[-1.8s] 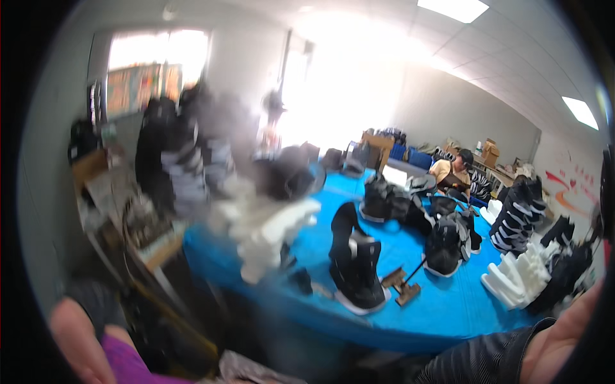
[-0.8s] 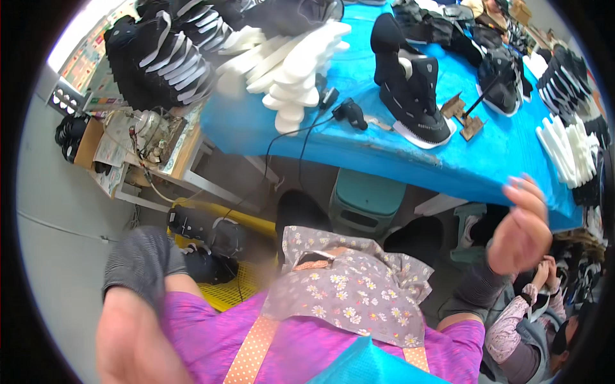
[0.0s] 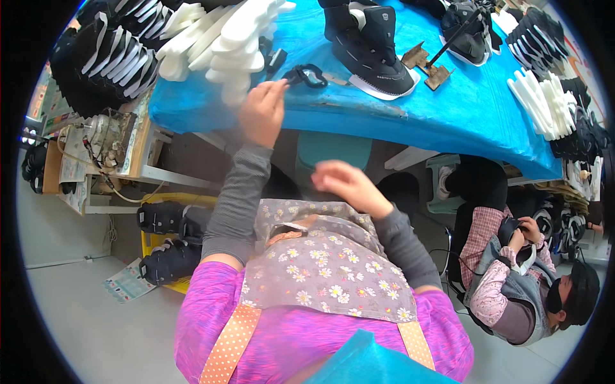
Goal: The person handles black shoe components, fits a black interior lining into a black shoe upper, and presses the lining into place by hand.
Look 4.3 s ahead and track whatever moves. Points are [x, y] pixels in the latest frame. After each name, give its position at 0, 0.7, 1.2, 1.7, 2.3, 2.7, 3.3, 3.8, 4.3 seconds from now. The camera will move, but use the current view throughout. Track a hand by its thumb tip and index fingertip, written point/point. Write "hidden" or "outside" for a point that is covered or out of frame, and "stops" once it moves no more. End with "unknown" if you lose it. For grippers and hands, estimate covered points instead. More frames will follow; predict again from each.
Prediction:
black wrist camera with strap and cable: [306, 76] [373, 102] [340, 110] [332, 125] [324, 130] [427, 106] [277, 144] hidden hidden
left hand: [284, 92]/[285, 85] [340, 190]/[345, 172] [347, 193]/[352, 175] [343, 202]/[347, 191] [342, 204]/[345, 192] [309, 178]/[312, 167] [140, 231]/[142, 237] unknown
right hand: [330, 176]/[321, 169] [381, 117]/[341, 100] [349, 134]/[363, 118] [335, 158]/[343, 147] [335, 177]/[332, 155] [409, 128]/[416, 122] [525, 70]/[518, 66] unknown

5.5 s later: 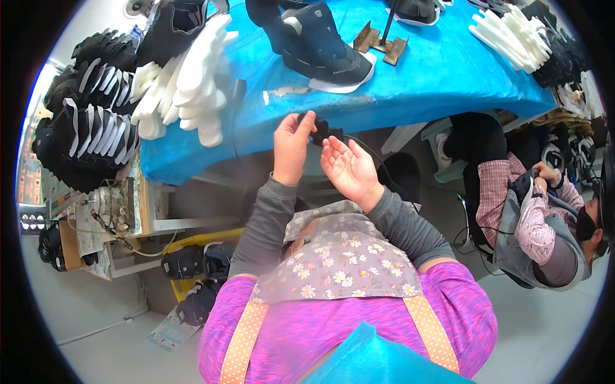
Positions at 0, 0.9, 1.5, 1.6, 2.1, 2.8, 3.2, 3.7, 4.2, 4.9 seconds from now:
black wrist camera with strap and cable: [322, 132] [309, 140] [317, 145] [320, 145] [324, 150] [336, 136] [339, 128] [362, 128] [362, 143] [359, 150]
left hand: [311, 115]/[311, 124] [283, 130]/[287, 132] [297, 134]/[299, 136] unknown
right hand: [354, 139]/[338, 139] [381, 131]/[382, 172] [391, 126]/[390, 165] [395, 126]/[392, 163] [403, 133]/[393, 167] [351, 150]/[338, 138] [341, 142]/[322, 126] [361, 101]/[354, 65] [363, 54]/[337, 34] [263, 93]/[261, 89]

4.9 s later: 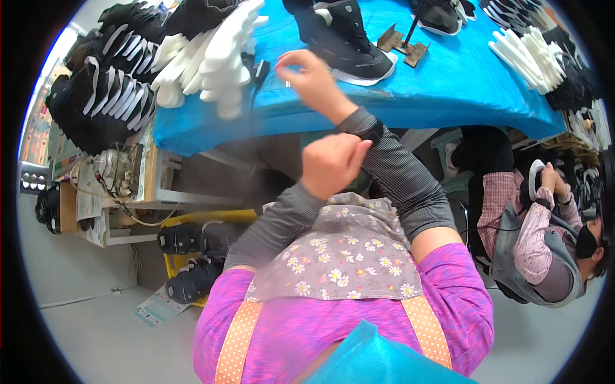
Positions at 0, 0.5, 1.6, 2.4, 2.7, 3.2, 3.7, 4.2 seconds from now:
black wrist camera with strap and cable: [259, 71] [259, 71] [259, 71] [259, 71] [259, 71] [333, 103] [330, 152] [342, 161]
left hand: [368, 145]/[358, 147] [392, 139]/[381, 146] [336, 110]/[341, 116] [350, 125]/[351, 134] [275, 83]/[257, 75] [307, 124]/[309, 110] [317, 144]/[325, 141] [330, 148]/[337, 151]
right hand: [284, 74]/[282, 70] [286, 65]/[293, 65] [350, 43]/[340, 49] [363, 65]/[356, 74] [370, 87]/[366, 98] [361, 98]/[348, 92] [338, 132]/[327, 126] [352, 142]/[345, 137]

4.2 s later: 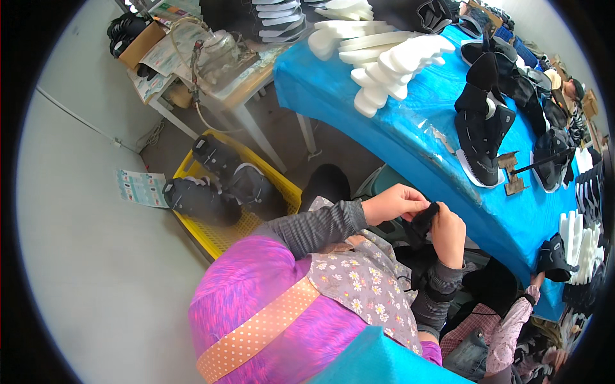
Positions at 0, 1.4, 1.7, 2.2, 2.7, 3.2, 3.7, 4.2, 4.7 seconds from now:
black wrist camera with strap and cable: [424, 220] [389, 258] [384, 235] [376, 225] hidden hidden hidden [410, 200] hidden
left hand: [425, 204]/[426, 210] [455, 283]/[460, 278] [506, 210]/[498, 215] [478, 143]/[471, 154] [466, 144]/[456, 152] [454, 133]/[451, 142] [452, 127]/[449, 136] [469, 141]/[460, 145] [425, 176]/[421, 179]
right hand: [439, 212]/[436, 205] [381, 213]/[382, 216] [383, 223]/[376, 215] [388, 190]/[392, 165] [406, 188]/[418, 184] [428, 186]/[431, 184] [451, 187]/[449, 184] [402, 197]/[396, 200] [417, 210]/[408, 214]

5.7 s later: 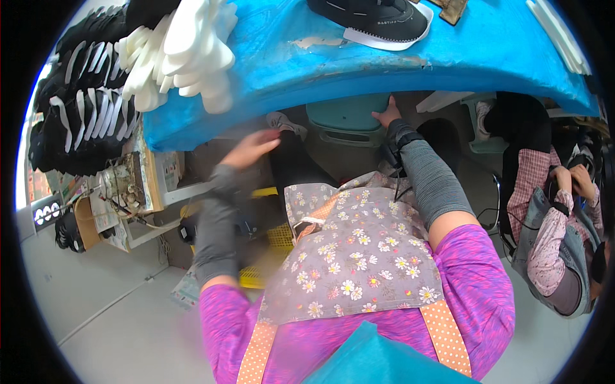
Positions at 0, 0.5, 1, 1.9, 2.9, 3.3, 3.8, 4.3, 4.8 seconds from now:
black shoe upper with lining: [373, 19] [373, 19] [373, 19] [373, 19] [373, 19] [373, 19] outside [372, 53] [408, 152]
metal stand with upright rod: [451, 9] [451, 9] [451, 9] outside [354, 152] [356, 154] [360, 161] stops
teal plastic stool: [348, 117] [349, 124] [359, 135] stops
left hand: [272, 141]/[273, 131] [322, 123]/[314, 123] [348, 170]/[330, 165] [286, 153]/[288, 148] [293, 152]/[295, 148] [309, 142]/[315, 139] outside [281, 7]/outside [278, 151]/[259, 120]
right hand: [369, 110]/[389, 94] [376, 127]/[389, 115] [392, 165]/[394, 165] outside [356, 138]/[358, 137] [361, 149]/[361, 145] [396, 171]/[394, 164] [415, 137]/[397, 108] [549, 108]/[555, 81]

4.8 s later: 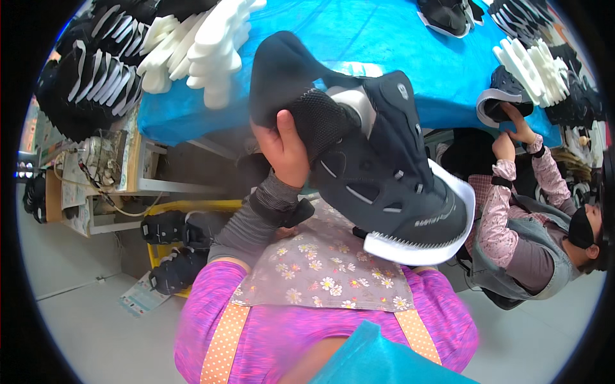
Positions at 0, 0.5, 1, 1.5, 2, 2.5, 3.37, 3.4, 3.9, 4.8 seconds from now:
black shoe upper with lining: [370, 158] [370, 142] [369, 125] [349, 129] [362, 129] [381, 124] [363, 164] [365, 162] [350, 152] [358, 139]
left hand: [283, 111]/[272, 93] [276, 97]/[286, 88] [300, 101]/[293, 99] [269, 74]/[276, 61] [310, 122]/[294, 116] [295, 156]/[314, 113] [285, 82]/[276, 72] [283, 86]/[274, 77] [294, 215]/[300, 174] [338, 142]/[338, 131]
right hand: [494, 125]/[502, 104] [358, 197]/[365, 145] [368, 163]/[368, 145] [389, 176]/[384, 139] [411, 165]/[401, 137] [436, 162]/[419, 141] [420, 194]/[407, 159] [418, 194]/[406, 160] [359, 213]/[352, 198] [342, 178]/[334, 164]

